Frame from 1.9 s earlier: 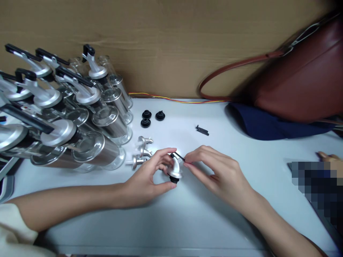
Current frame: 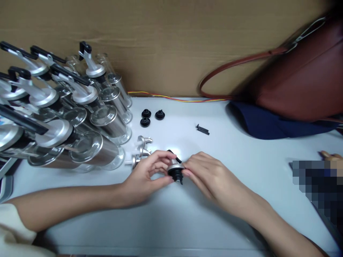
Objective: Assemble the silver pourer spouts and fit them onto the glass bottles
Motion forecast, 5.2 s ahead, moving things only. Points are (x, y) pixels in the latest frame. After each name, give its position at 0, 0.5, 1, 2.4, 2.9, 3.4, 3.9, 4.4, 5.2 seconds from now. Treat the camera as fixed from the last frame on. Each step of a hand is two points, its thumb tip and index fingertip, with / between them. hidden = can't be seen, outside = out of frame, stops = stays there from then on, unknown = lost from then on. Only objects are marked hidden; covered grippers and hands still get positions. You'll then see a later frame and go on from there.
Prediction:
silver pourer with black lever: (176, 168) (177, 180) (159, 240) hidden hidden outside (322, 232) (243, 202) (221, 202)
glass bottle with steel sleeve: hidden hidden hidden outside (57, 195) (140, 230) (202, 192) (198, 193) (194, 198)
left hand: (177, 183)/(174, 154) (172, 164)/(174, 160) (169, 163)/(171, 159) outside unknown
right hand: (183, 169)/(185, 179) (186, 170)/(179, 173) (155, 249)/(150, 238) unknown

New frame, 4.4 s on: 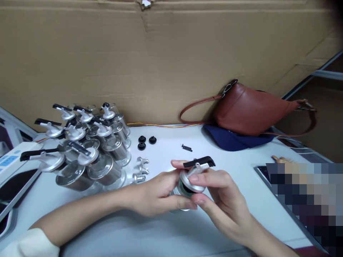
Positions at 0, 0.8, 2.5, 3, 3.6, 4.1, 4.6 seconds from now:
silver pourer with black lever: (193, 178) (189, 185) hidden (10, 162) (14, 161) hidden hidden
glass bottle with steel sleeve: (183, 191) (182, 197) hidden (49, 182) (52, 180) (52, 180) hidden
left hand: (200, 204)/(201, 200) (201, 208)/(198, 212) unknown
right hand: (190, 198)/(188, 183) (196, 197)/(179, 199) unknown

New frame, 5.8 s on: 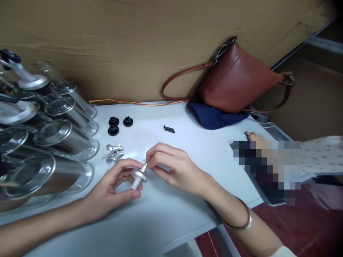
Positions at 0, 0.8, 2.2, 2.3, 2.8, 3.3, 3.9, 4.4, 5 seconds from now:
left hand: (140, 193)/(142, 170) (138, 181)/(145, 185) (141, 188)/(147, 178) (142, 188)/(148, 179) (141, 189)/(148, 180) (143, 195)/(149, 182) (143, 195)/(151, 181) (142, 192)/(148, 176) (142, 189)/(145, 172)
right hand: (152, 163)/(152, 175) (178, 151)/(177, 152) (150, 169)/(154, 167) (149, 172)/(154, 168) (156, 162)/(145, 159) (154, 168)/(142, 170) (155, 168)/(148, 172) (156, 154)/(151, 153) (153, 163)/(150, 163)

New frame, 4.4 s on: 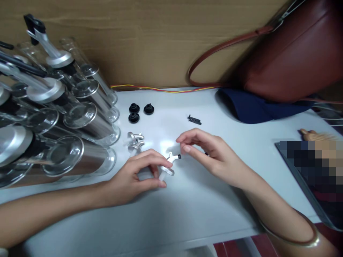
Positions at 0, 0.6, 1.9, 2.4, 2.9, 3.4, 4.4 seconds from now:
left hand: (166, 185)/(174, 170) (165, 183)/(170, 165) (165, 185)/(167, 168) (165, 182)/(170, 167) (160, 167)/(162, 162) (164, 178)/(166, 158) (160, 172)/(166, 158)
right hand: (183, 146)/(177, 145) (180, 157)/(177, 156) (180, 156)/(177, 163) (179, 155)/(176, 162) (177, 160)/(176, 157) (180, 156)/(178, 159) (178, 162)/(182, 173)

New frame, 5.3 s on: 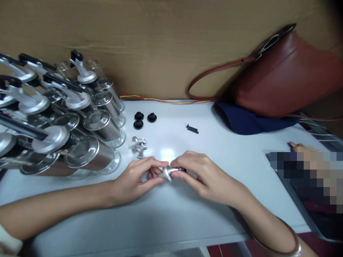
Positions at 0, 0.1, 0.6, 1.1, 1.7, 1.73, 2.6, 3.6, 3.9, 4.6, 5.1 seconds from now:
silver pourer spout: (169, 172) (170, 170) (195, 154) (198, 151) (197, 145) (196, 145) (177, 159) (173, 172) (171, 176) (173, 163) (168, 159)
black ribbed rubber stopper: (152, 117) (152, 117) hidden hidden (170, 175) (170, 176) (161, 163) (166, 174) (165, 178) (168, 166) (166, 164)
left hand: (163, 177)/(169, 167) (163, 177)/(170, 166) (149, 124)/(156, 114) (154, 117)/(157, 119) (162, 169)/(166, 176) (163, 170)/(167, 177) (157, 171)/(159, 163) (162, 183)/(168, 181) (162, 188)/(167, 187) (157, 166)/(168, 167) (159, 167)/(161, 164)
right hand: (171, 171)/(168, 176) (174, 167)/(172, 174) (205, 147)/(196, 157) (208, 145)/(199, 155) (204, 141)/(198, 149) (203, 141)/(198, 149) (181, 156)/(181, 161) (173, 172)/(173, 176) (170, 174)/(172, 182) (171, 163)/(164, 160) (168, 171)/(161, 157)

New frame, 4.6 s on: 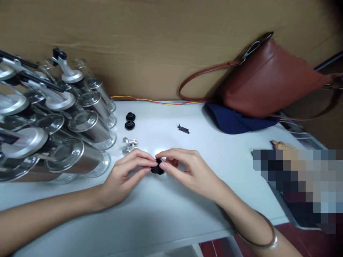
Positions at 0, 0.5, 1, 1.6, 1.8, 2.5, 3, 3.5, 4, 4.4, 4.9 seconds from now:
silver pourer spout: (163, 163) (158, 160) (155, 161) (154, 166) (153, 167) (153, 167) (154, 169) (155, 171) (154, 174) (154, 168) (156, 167)
black ribbed rubber stopper: (158, 167) (155, 165) (155, 168) (154, 173) (153, 174) (153, 174) (154, 176) (155, 178) (155, 180) (154, 174) (156, 177)
left hand: (146, 167)/(157, 168) (149, 168)/(151, 165) (154, 174)/(152, 162) (153, 181)/(148, 166) (153, 181)/(148, 168) (151, 182)/(146, 168) (152, 185)/(151, 168) (151, 188)/(152, 171) (150, 190)/(152, 176) (150, 182)/(153, 167) (158, 187)/(155, 170)
right hand: (161, 164)/(154, 161) (158, 172)/(151, 158) (159, 175)/(152, 163) (159, 179)/(150, 169) (159, 180)/(150, 170) (160, 181)/(152, 171) (159, 184)/(155, 176) (163, 187)/(158, 180) (163, 186)/(161, 184) (160, 181)/(158, 175) (159, 184)/(161, 176)

